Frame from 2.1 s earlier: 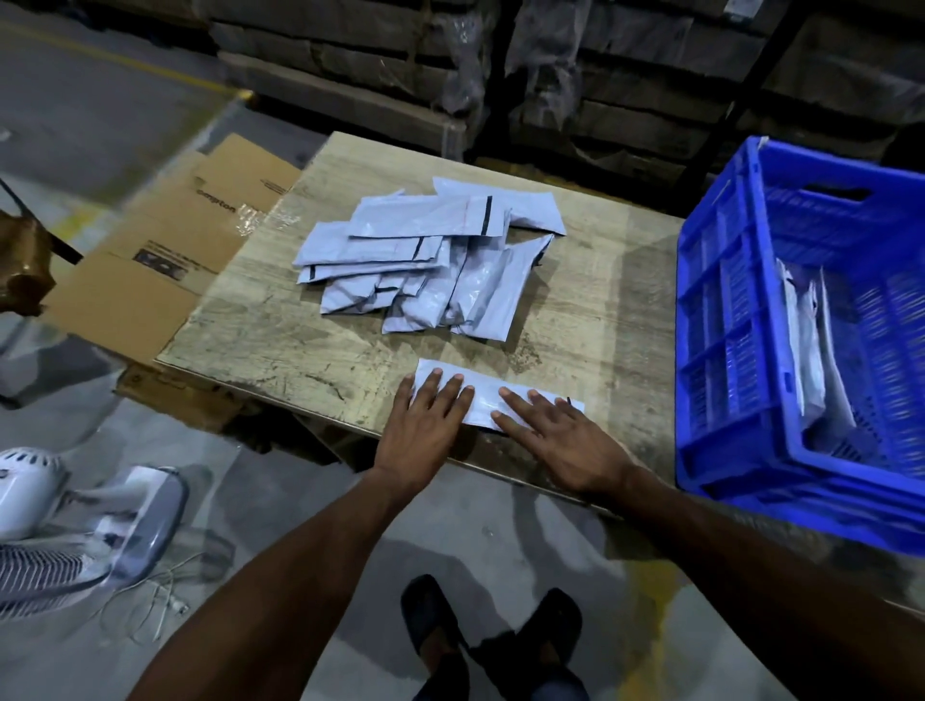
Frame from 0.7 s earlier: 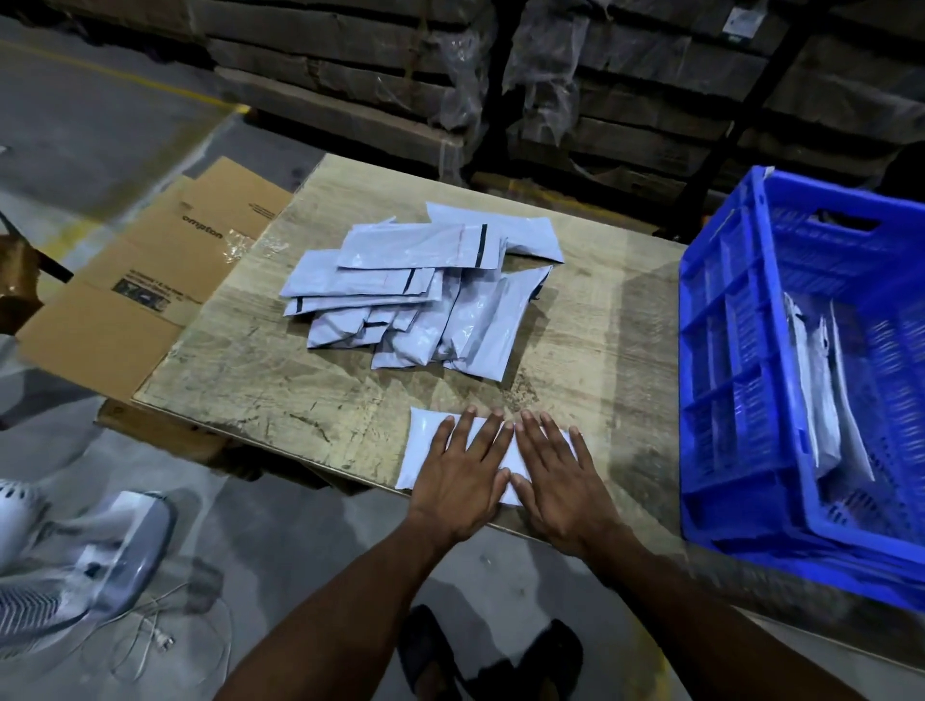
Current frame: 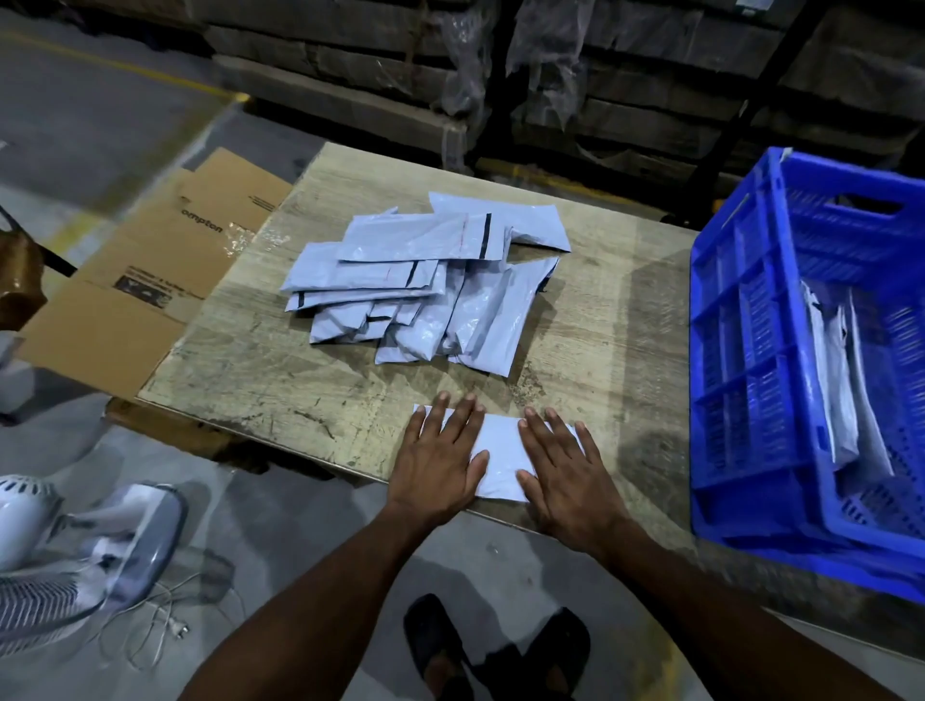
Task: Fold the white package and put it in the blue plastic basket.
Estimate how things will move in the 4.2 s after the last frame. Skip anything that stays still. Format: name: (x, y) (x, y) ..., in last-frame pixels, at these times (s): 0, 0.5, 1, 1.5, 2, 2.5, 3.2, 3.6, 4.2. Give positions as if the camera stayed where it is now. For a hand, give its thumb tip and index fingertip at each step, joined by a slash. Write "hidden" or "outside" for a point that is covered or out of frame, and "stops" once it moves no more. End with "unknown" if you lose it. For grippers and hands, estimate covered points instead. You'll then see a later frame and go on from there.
white plastic mailer package: (496, 455) (509, 455) (509, 456) (487, 454) (487, 455) (500, 455) (522, 447) (544, 400) (839, 250)
left hand: (481, 453)/(472, 412) (482, 456)/(481, 415) (481, 456)/(481, 413) (504, 453)/(495, 413) (497, 459)/(489, 421) (482, 461)/(475, 425) (445, 454)/(484, 407) (485, 462)/(459, 399) (605, 470)/(589, 419)
right hand: (525, 470)/(528, 425) (499, 465)/(500, 421) (534, 453)/(539, 411) (532, 454)/(534, 417) (529, 466)/(528, 425) (523, 475)/(527, 423) (537, 502)/(498, 493) (592, 480)/(562, 450) (868, 293)/(849, 250)

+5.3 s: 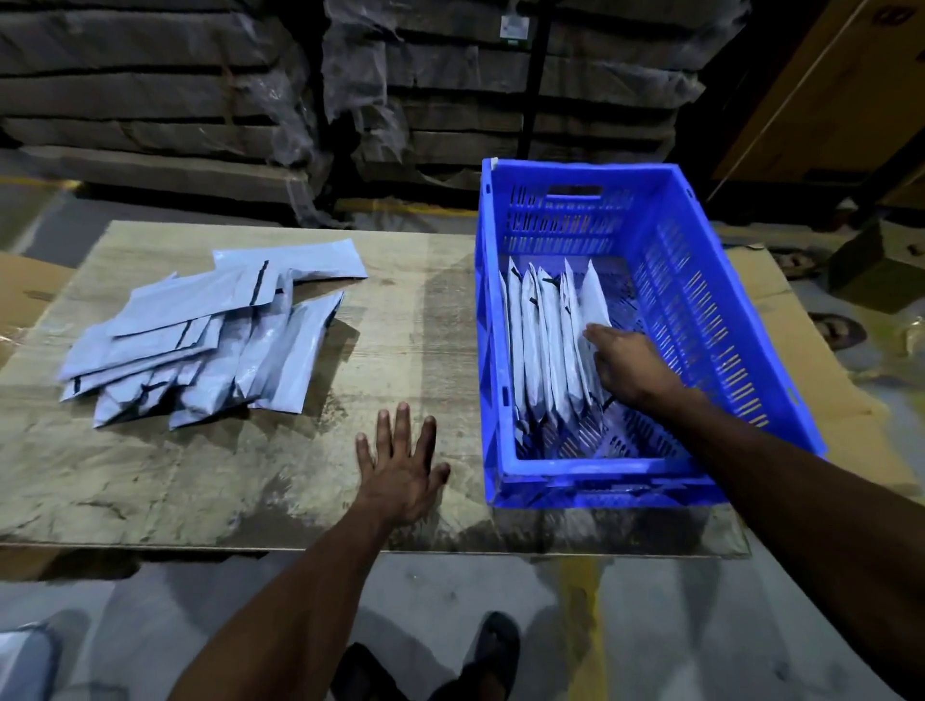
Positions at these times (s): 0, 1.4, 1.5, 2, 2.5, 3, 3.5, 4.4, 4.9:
white plastic mailer package: (299, 351) (299, 351) (299, 351) (299, 351) (310, 368) (323, 449) (311, 466) (322, 466) (320, 469)
left hand: (445, 461)/(426, 415) (389, 483)/(370, 442) (367, 480)/(345, 441) (287, 443)/(252, 399) (290, 441)/(249, 401) (259, 513)/(277, 440) (273, 475)/(286, 441) (308, 474)/(307, 435) (289, 483)/(277, 438)
right hand: (610, 356)/(596, 342) (443, 280)/(438, 251) (395, 296)/(389, 269) (347, 390)/(318, 372) (329, 373)/(320, 365) (356, 474)/(337, 435) (317, 458)/(326, 430) (325, 468)/(327, 431) (333, 472)/(359, 422)

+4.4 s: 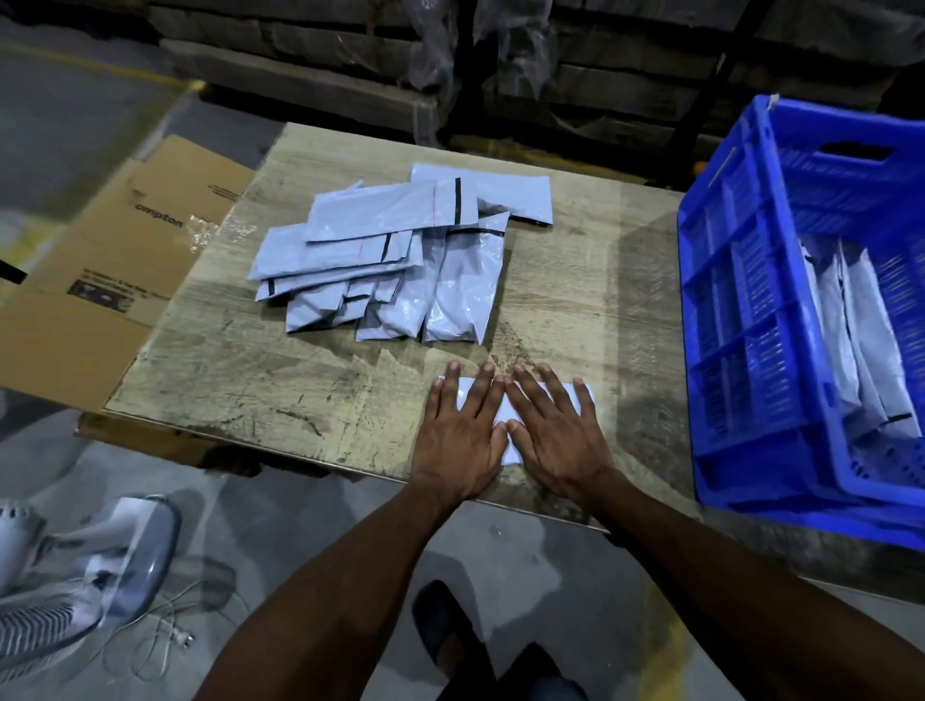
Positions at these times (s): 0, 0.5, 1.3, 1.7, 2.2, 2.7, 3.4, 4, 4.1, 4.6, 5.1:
left hand: (499, 425)/(493, 383) (480, 430)/(464, 381) (475, 430)/(457, 378) (518, 427)/(517, 386) (508, 440)/(496, 388) (510, 449)/(499, 390) (513, 458)/(500, 386) (438, 443)/(466, 396) (455, 427)/(464, 386) (478, 408)/(473, 373) (501, 436)/(492, 397)
right hand: (516, 422)/(514, 383) (529, 428)/(549, 380) (527, 440)/(533, 389) (532, 437)/(536, 385) (535, 435)/(542, 385) (534, 433)/(541, 385) (552, 462)/(543, 444) (553, 452)/(529, 450) (557, 443)/(531, 444) (547, 429)/(543, 397) (517, 442)/(514, 403)

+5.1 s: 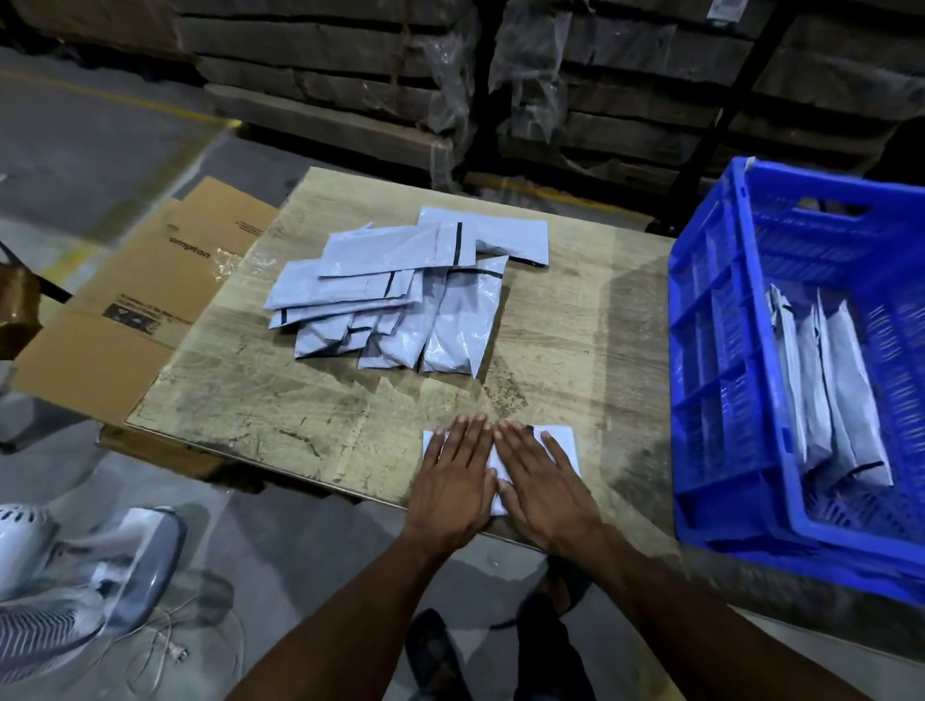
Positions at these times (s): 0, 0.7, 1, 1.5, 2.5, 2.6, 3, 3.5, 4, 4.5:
white plastic mailer package: (500, 468) (502, 471) (498, 470) (499, 469) (511, 435) (529, 397) (713, 290) outside (888, 383) (900, 395)
left hand: (488, 467)/(483, 429) (498, 483)/(496, 436) (501, 490)/(495, 444) (498, 498)/(483, 447) (485, 454)/(477, 390) (480, 450)/(450, 392) (561, 475)/(553, 424) (618, 464)/(615, 420) stops
right hand: (503, 474)/(503, 436) (523, 486)/(527, 433) (522, 487)/(521, 438) (519, 489)/(522, 438) (546, 483)/(528, 474) (562, 464)/(539, 443) (741, 339)/(715, 298) outside (893, 429)/(876, 399) (901, 390)/(898, 362)

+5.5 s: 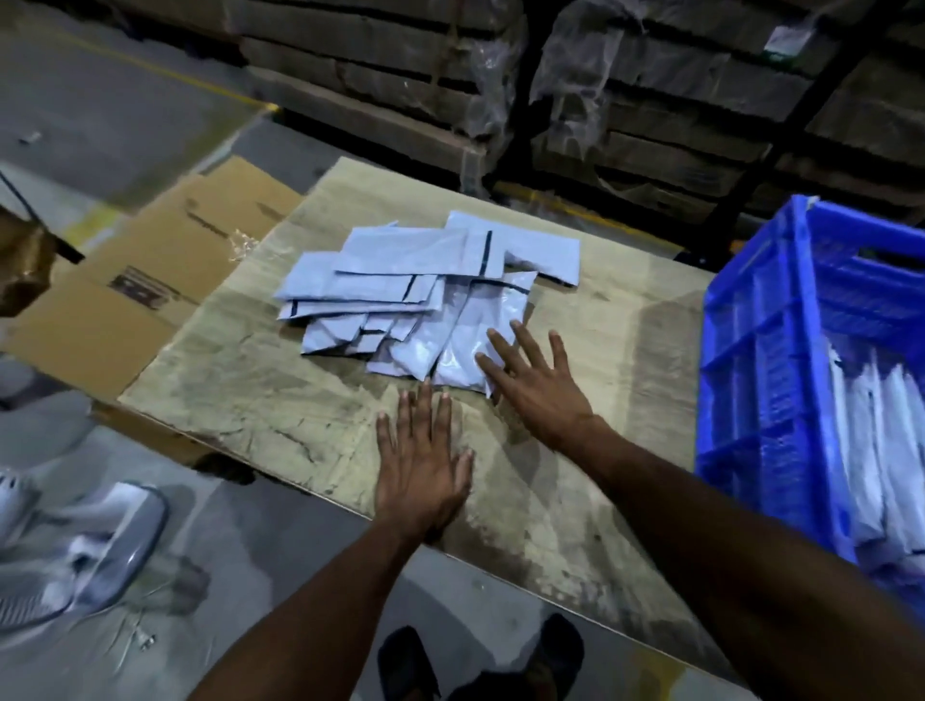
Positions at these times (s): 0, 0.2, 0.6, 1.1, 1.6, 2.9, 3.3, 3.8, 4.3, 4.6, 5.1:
white plastic mailer package: (484, 331) (484, 334) (499, 406) (495, 449) (489, 450) (491, 457) (494, 458) (480, 457) (483, 455) (486, 456) (491, 457)
left hand: (467, 453)/(439, 399) (467, 450)/(433, 396) (454, 484)/(450, 407) (375, 462)/(464, 429) (486, 450)/(471, 423) (483, 461)/(485, 418) (483, 461)/(482, 419) (442, 461)/(427, 410) (441, 458)/(425, 407) (437, 461)/(430, 415) (495, 461)/(497, 422)
right hand: (517, 385)/(489, 354) (496, 379)/(478, 358) (483, 460)/(467, 414) (505, 489)/(501, 432) (505, 450)/(510, 419) (501, 459)/(506, 419) (512, 463)/(535, 419) (506, 466)/(532, 416) (504, 458)/(507, 417) (509, 464)/(515, 423) (510, 466)/(516, 426)

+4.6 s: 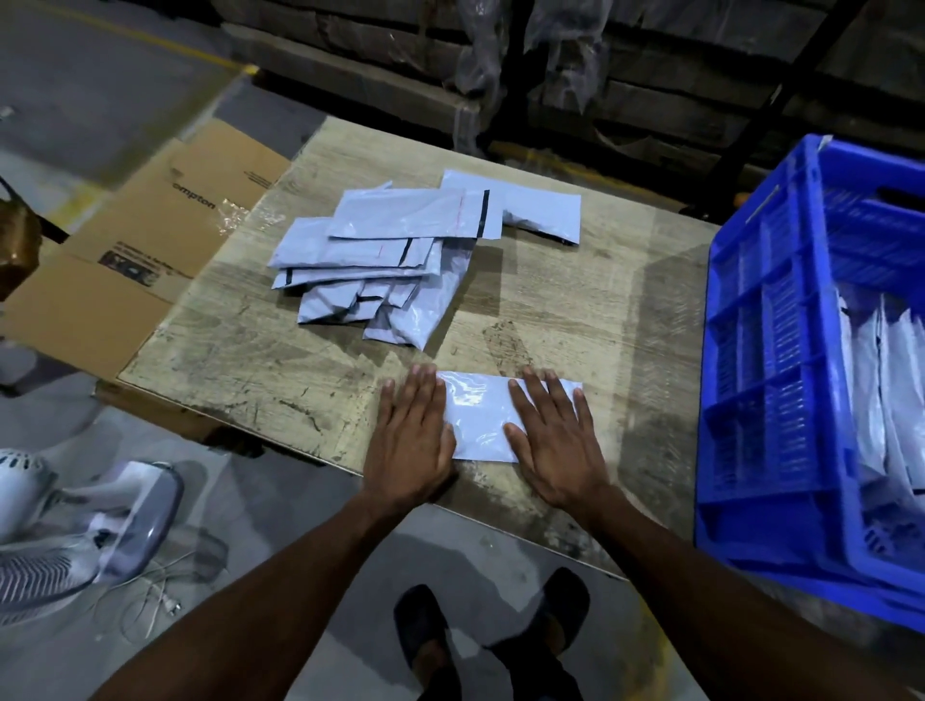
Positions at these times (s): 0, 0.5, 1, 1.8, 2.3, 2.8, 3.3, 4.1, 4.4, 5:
white plastic mailer package: (491, 418) (497, 418) (495, 418) (492, 403) (507, 386) (510, 402) (501, 429) (503, 430) stops
left hand: (442, 424)/(433, 379) (500, 421)/(501, 383) (466, 426)/(466, 385) (449, 440)/(454, 399) (463, 385)/(457, 331) (493, 390)/(477, 357) (506, 434)/(503, 390) (505, 437)/(505, 392) (486, 439)/(475, 389) (487, 433)/(471, 388)
right hand: (514, 424)/(519, 384) (516, 426)/(520, 388) (514, 425)/(520, 386) (535, 447)/(501, 417) (581, 413)/(536, 357) (536, 415)/(523, 392) (528, 423)/(525, 392) (527, 424)/(535, 382) (528, 427)/(536, 387) (541, 433)/(544, 392)

